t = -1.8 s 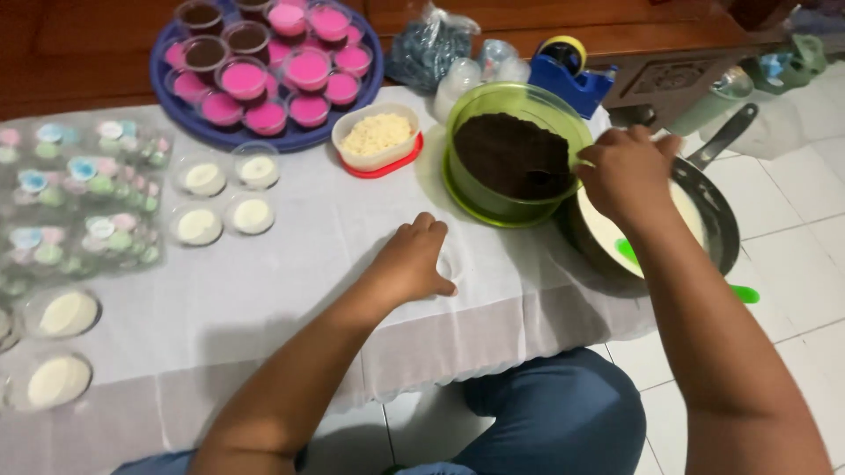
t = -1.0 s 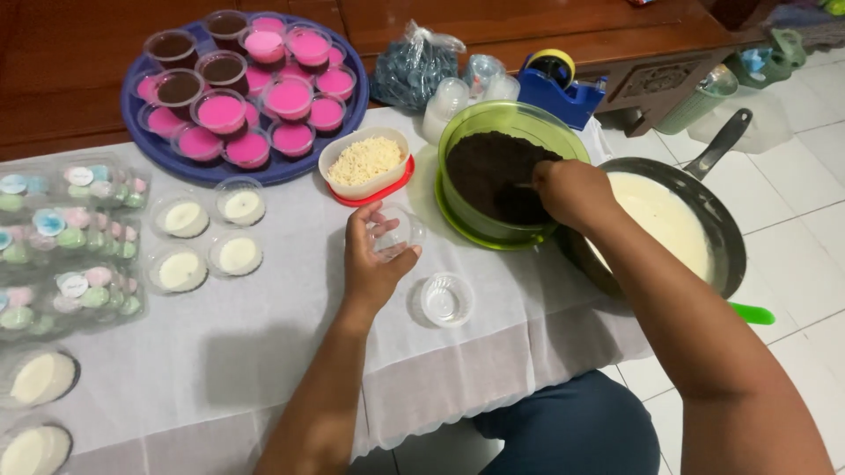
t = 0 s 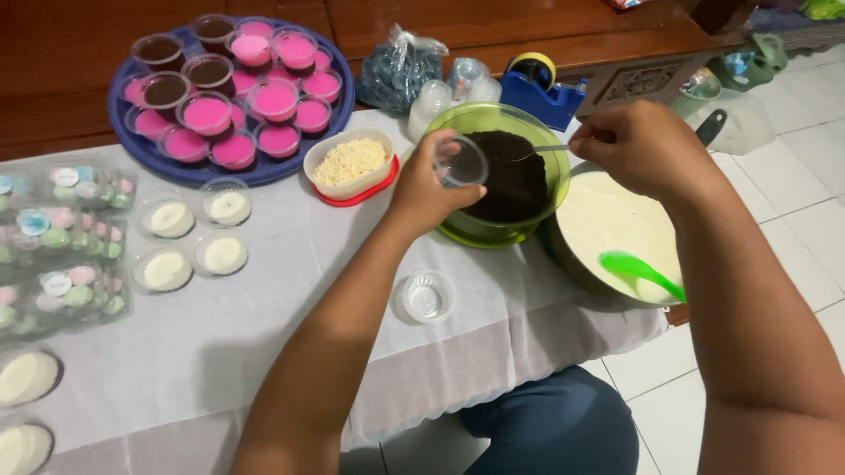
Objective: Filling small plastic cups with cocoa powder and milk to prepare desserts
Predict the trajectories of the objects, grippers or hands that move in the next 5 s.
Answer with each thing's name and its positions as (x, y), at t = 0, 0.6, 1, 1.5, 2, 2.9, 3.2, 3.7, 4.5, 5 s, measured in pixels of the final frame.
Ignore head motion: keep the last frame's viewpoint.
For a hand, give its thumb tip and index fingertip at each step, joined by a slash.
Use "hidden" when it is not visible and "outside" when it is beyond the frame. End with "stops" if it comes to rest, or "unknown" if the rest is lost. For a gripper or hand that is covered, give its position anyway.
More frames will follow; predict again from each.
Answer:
small clear plastic cup: (459, 164) (473, 187) (480, 196) (464, 204) (456, 205) (445, 214) (443, 214) (437, 213) (398, 181) (504, 271)
metal spoon: (541, 149) (517, 164) (509, 193) (495, 205) (489, 207) (478, 215) (476, 217) (471, 215) (527, 188) (569, 188)
green plastic ladle: (652, 276) (652, 276) (652, 276) (652, 276) (652, 276) (652, 276) (652, 276) (652, 276) (652, 276) (703, 275)
left hand: (478, 193)/(453, 134) (488, 223)/(479, 162) (497, 230)/(470, 159) (485, 229)/(443, 165) (484, 229)/(431, 177) (476, 229)/(418, 200) (474, 221)/(425, 187) (465, 220)/(419, 187) (388, 204)/(377, 145) (517, 309)/(511, 236)
right hand: (580, 148)/(580, 146) (564, 151)/(580, 160) (544, 192)/(557, 185) (533, 203)/(541, 201) (524, 209)/(537, 207) (512, 213)/(526, 213) (510, 213)/(522, 211) (506, 213)/(521, 216) (549, 179)/(551, 180) (689, 289)/(700, 274)

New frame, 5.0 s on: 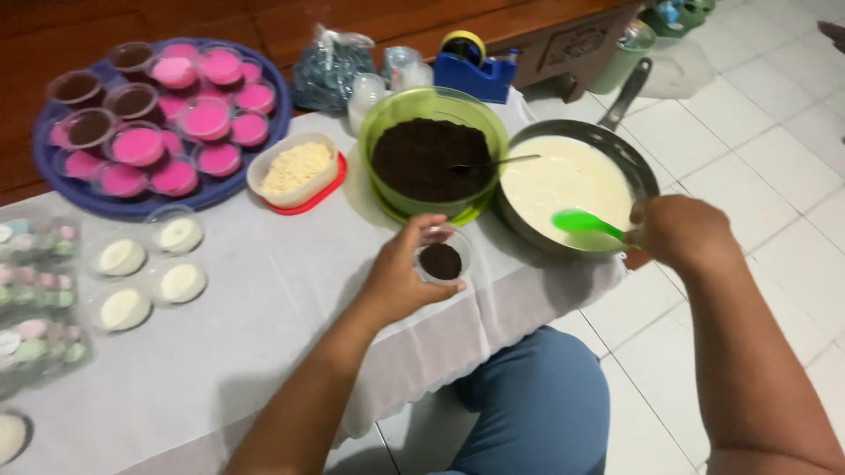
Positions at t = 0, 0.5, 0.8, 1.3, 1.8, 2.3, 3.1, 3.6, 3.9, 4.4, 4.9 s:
small clear plastic cup: (441, 256) (486, 260) (488, 260) (490, 250) (524, 225) (561, 200) (553, 197) (559, 198) (560, 206) (555, 212) (337, 276)
green plastic ladle: (605, 228) (614, 182) (575, 182) (582, 200) (656, 197) (679, 171) (656, 188) (662, 181) (652, 187) (684, 182) (563, 250)
left hand: (459, 291)/(442, 220) (496, 287)/(476, 227) (506, 289)/(478, 233) (513, 280)/(471, 227) (548, 255)/(509, 200) (587, 224)/(553, 173) (580, 229)/(547, 165) (578, 233)/(550, 165) (589, 232)/(548, 179) (581, 244)/(543, 180) (361, 306)/(311, 250)
right hand: (628, 241)/(638, 224) (621, 198)/(628, 187) (584, 189)/(583, 187) (602, 197)/(594, 202) (683, 207)/(671, 210) (717, 184)/(702, 186) (682, 202)/(669, 207) (683, 202)/(671, 206) (686, 205)/(666, 213) (718, 199)/(697, 208) (564, 235)/(568, 219)

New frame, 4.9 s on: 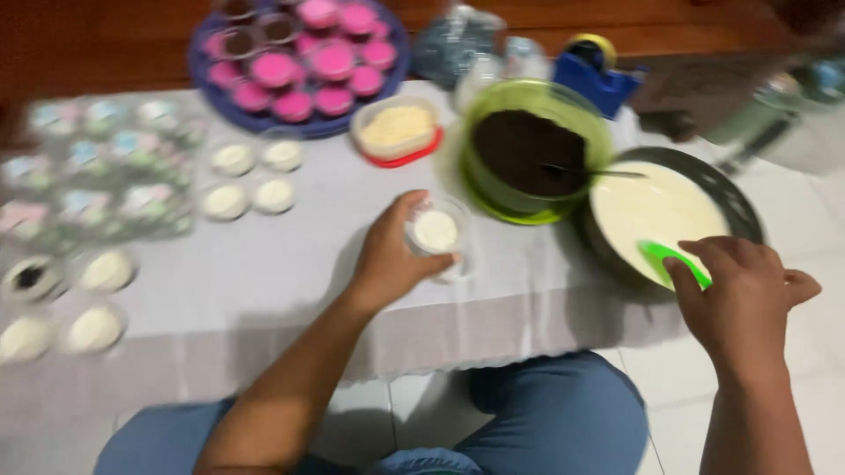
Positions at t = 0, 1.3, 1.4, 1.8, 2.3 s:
small clear plastic cup: (436, 228) (215, 238) (206, 241) (218, 242) (218, 242)
green plastic ladle: (689, 268) (620, 304) stops
left hand: (449, 263)/(423, 196) (254, 238)/(169, 227) (253, 233)/(178, 221) (435, 303)/(428, 227) (460, 284)/(443, 217)
right hand: (673, 265)/(683, 251) (471, 279)/(483, 243) (468, 289)/(485, 234) (461, 292)/(467, 231) (454, 282)/(469, 232)

